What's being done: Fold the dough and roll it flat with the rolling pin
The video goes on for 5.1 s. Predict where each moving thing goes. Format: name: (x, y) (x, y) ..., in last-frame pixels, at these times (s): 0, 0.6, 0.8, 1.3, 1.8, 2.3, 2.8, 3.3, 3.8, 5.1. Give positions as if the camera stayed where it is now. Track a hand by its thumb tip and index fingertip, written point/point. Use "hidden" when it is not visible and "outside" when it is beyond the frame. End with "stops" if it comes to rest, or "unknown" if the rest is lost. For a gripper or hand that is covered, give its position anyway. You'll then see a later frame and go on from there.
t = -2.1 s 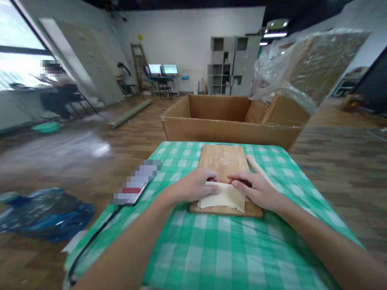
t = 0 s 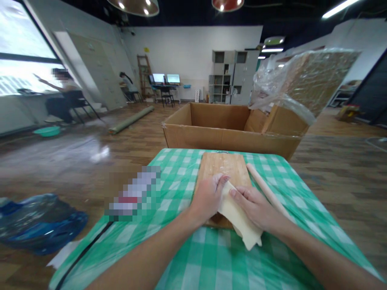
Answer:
pale sheet of dough: (237, 214) (224, 195) (223, 194) (224, 195) (230, 201) (235, 191) (230, 193) (228, 188) (228, 189) (238, 194)
left hand: (227, 177)/(225, 191) (212, 163)/(210, 177) (211, 162)/(209, 176) (224, 164)/(219, 179) (225, 168)/(219, 180) (221, 166)/(230, 178) (223, 173)/(218, 164) (223, 174)/(218, 165) (220, 167)/(216, 178) (230, 183)/(232, 180)
right hand: (228, 191)/(229, 206) (230, 191)/(239, 214) (231, 191)/(241, 217) (222, 208)/(221, 203) (222, 209)/(228, 219) (224, 195)/(223, 198) (222, 203)/(224, 215) (226, 197)/(232, 207) (233, 186)/(233, 192) unknown

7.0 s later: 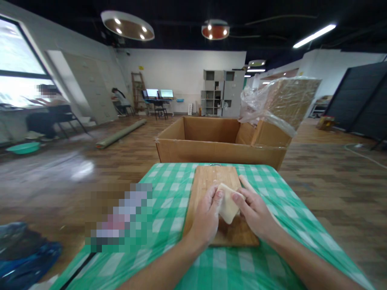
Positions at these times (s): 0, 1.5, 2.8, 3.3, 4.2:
pale sheet of dough: (229, 204) (230, 218) (232, 215) (231, 215) (227, 204)
left hand: (223, 190)/(226, 197) (228, 199)/(228, 209) (229, 198)/(230, 209) (236, 210)/(228, 219) (217, 201)/(228, 196)
right hand: (232, 196)/(238, 210) (231, 204)/(240, 218) unknown

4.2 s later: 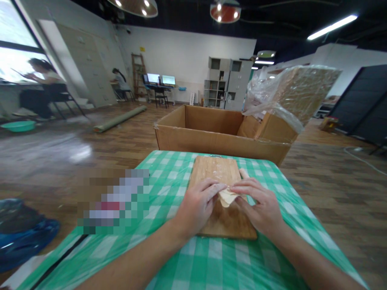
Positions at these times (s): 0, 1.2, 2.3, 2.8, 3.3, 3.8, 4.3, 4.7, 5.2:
pale sheet of dough: (227, 197) (231, 203) (227, 204) (227, 205) (226, 209) stops
left hand: (216, 193)/(229, 188) (230, 192)/(232, 202) (226, 197)/(227, 182) (229, 194)/(227, 196) (231, 196)/(230, 198) (227, 191)/(226, 193) (230, 195)/(227, 193) (225, 193)/(223, 192) (229, 194)/(227, 194)
right hand: (236, 197)/(229, 191) (233, 191)/(234, 193) (229, 197)/(225, 200) (230, 195)/(229, 192) (231, 199)/(222, 195) (232, 197)/(222, 193) (229, 200)/(225, 198) (231, 193)/(229, 200) (229, 199)/(225, 197)

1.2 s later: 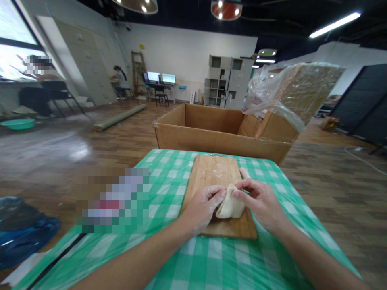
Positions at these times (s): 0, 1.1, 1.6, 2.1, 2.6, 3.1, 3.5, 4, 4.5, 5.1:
pale sheet of dough: (231, 203) (227, 204) (227, 205) (226, 209) (225, 206) (225, 208) (223, 205) (224, 207) (229, 202) (232, 207)
left hand: (230, 191)/(232, 202) (226, 197)/(227, 181) (229, 193)/(227, 195) (231, 195)/(230, 197) (227, 190)/(226, 192) (230, 194)/(227, 193) (225, 193)/(223, 192) (229, 193)/(227, 194) (230, 192)/(228, 188) (232, 194)/(230, 195)
right hand: (233, 191)/(234, 192) (229, 197)/(225, 199) (230, 195)/(229, 192) (231, 198)/(221, 194) (232, 197)/(222, 192) (229, 199)/(224, 197) (231, 192)/(229, 199) (229, 199)/(225, 196) (235, 189)/(233, 194) (232, 195)/(226, 193)

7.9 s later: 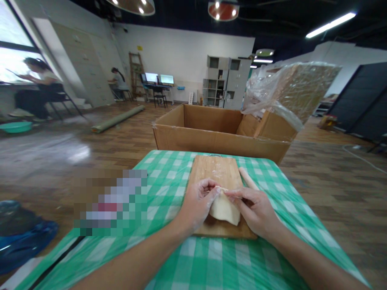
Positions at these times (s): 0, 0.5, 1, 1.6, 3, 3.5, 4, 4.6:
left hand: (224, 189)/(221, 190) (224, 189)/(222, 188) (227, 196)/(225, 191) (228, 193)/(226, 192) (222, 186)/(222, 189) (228, 193)/(230, 198) (232, 196)/(237, 202) (230, 197)/(232, 201)
right hand: (232, 198)/(222, 195) (232, 197)/(227, 189) (235, 193)/(226, 184) (229, 199)/(227, 192) (230, 195)/(227, 190) (231, 195)/(225, 193) (234, 192)/(229, 192) (229, 198)/(224, 194)

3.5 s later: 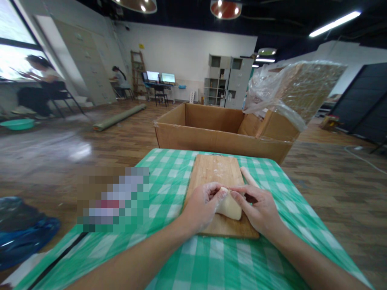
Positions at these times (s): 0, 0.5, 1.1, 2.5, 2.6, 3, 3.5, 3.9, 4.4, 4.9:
pale sheet of dough: (229, 205) (233, 206) (233, 208) (234, 202) (233, 202) (233, 205) (234, 212) (234, 210) (236, 202) (229, 200)
left hand: (230, 192)/(232, 198) (234, 195)/(239, 201) (232, 196)/(233, 200) (233, 197)/(236, 194) (230, 192)/(236, 193) (235, 196)/(239, 196) (237, 203)/(239, 200) (234, 196)/(236, 203) (233, 192)/(232, 200) (228, 186)/(227, 189)
right hand: (233, 195)/(227, 192) (236, 192)/(231, 192) (231, 198)/(226, 193) (237, 191)/(234, 191) (237, 191)/(235, 191) (236, 192)/(235, 194) (231, 199)/(228, 196) (234, 194)/(232, 196) (239, 188)/(238, 193) (235, 192)/(231, 191)

